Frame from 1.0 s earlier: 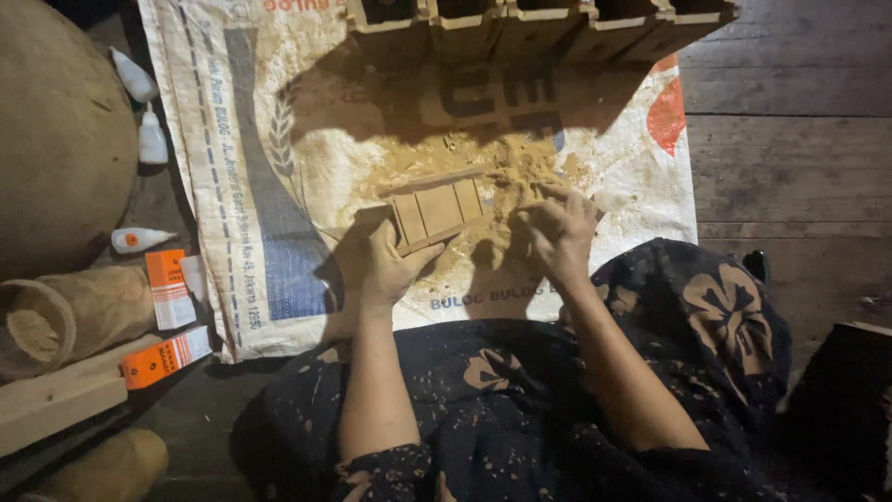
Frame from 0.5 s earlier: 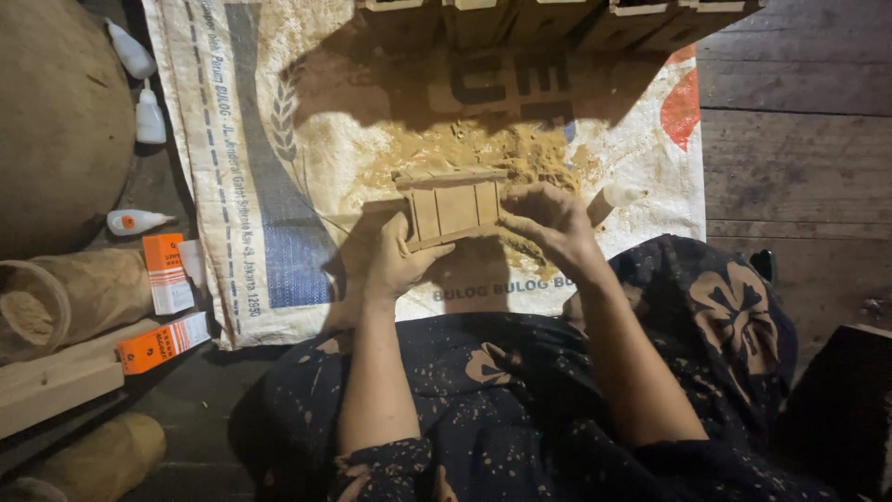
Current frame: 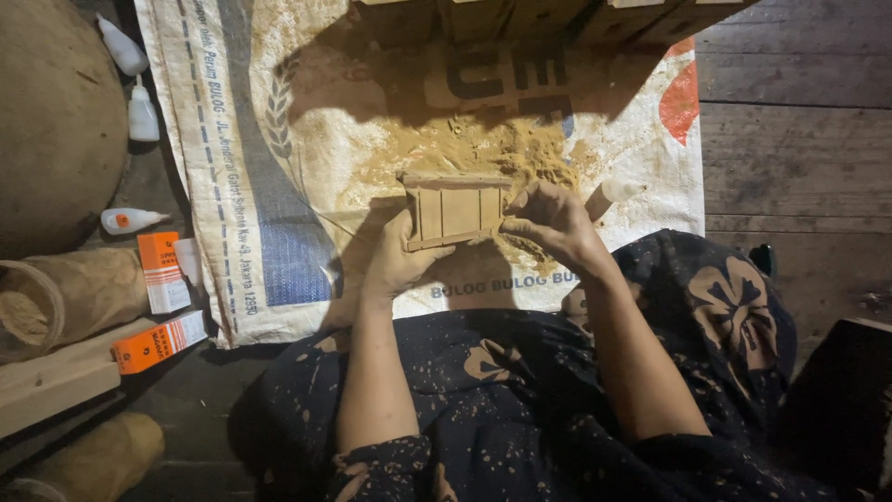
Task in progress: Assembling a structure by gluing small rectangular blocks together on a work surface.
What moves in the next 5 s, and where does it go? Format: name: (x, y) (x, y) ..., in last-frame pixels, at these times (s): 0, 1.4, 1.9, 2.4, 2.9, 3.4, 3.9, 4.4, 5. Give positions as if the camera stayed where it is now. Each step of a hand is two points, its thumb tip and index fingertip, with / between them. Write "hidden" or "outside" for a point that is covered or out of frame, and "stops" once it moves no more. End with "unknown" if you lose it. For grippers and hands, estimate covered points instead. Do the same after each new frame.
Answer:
small slatted wooden box: (454, 211) (451, 208) (455, 211) (443, 204) (447, 204) (451, 206) (454, 205) (441, 199) (441, 196)
left hand: (459, 248)/(438, 231) (458, 245)/(436, 231) (459, 251)/(442, 228) (454, 241)/(432, 227) (457, 238)/(435, 222) (458, 245)/(439, 229) (450, 249)/(435, 230) (459, 241)/(436, 235) (455, 223)/(430, 226)
right hand: (497, 231)/(508, 210) (516, 218)/(518, 216) (499, 214)/(513, 203) (538, 210)/(535, 203) (498, 224)/(500, 220) (483, 221)/(507, 199) (482, 217)/(509, 187) (549, 207)/(535, 200) (465, 200)/(467, 204)

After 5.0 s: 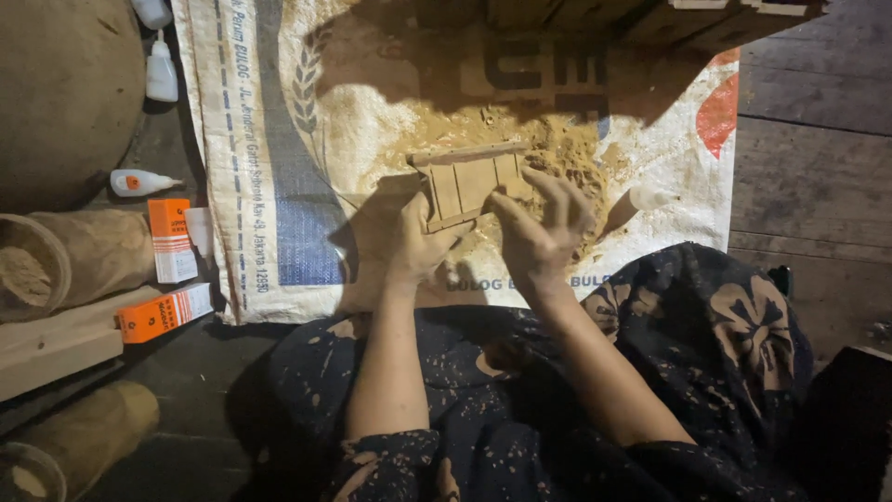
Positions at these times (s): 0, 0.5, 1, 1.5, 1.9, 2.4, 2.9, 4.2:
left hand: (482, 214)/(456, 215) (471, 216)/(458, 210) (454, 225)/(439, 214) (474, 215)/(465, 214) (463, 217)/(463, 213) (474, 209)/(459, 207) (465, 222)/(452, 216) (466, 221)/(459, 206)
right hand: (494, 192)/(497, 196) (461, 229)/(471, 196) (552, 211)/(548, 211) (483, 198)/(487, 203) (456, 246)/(463, 213) (482, 234)/(489, 199) (536, 211)/(540, 206) (445, 256)/(452, 224)

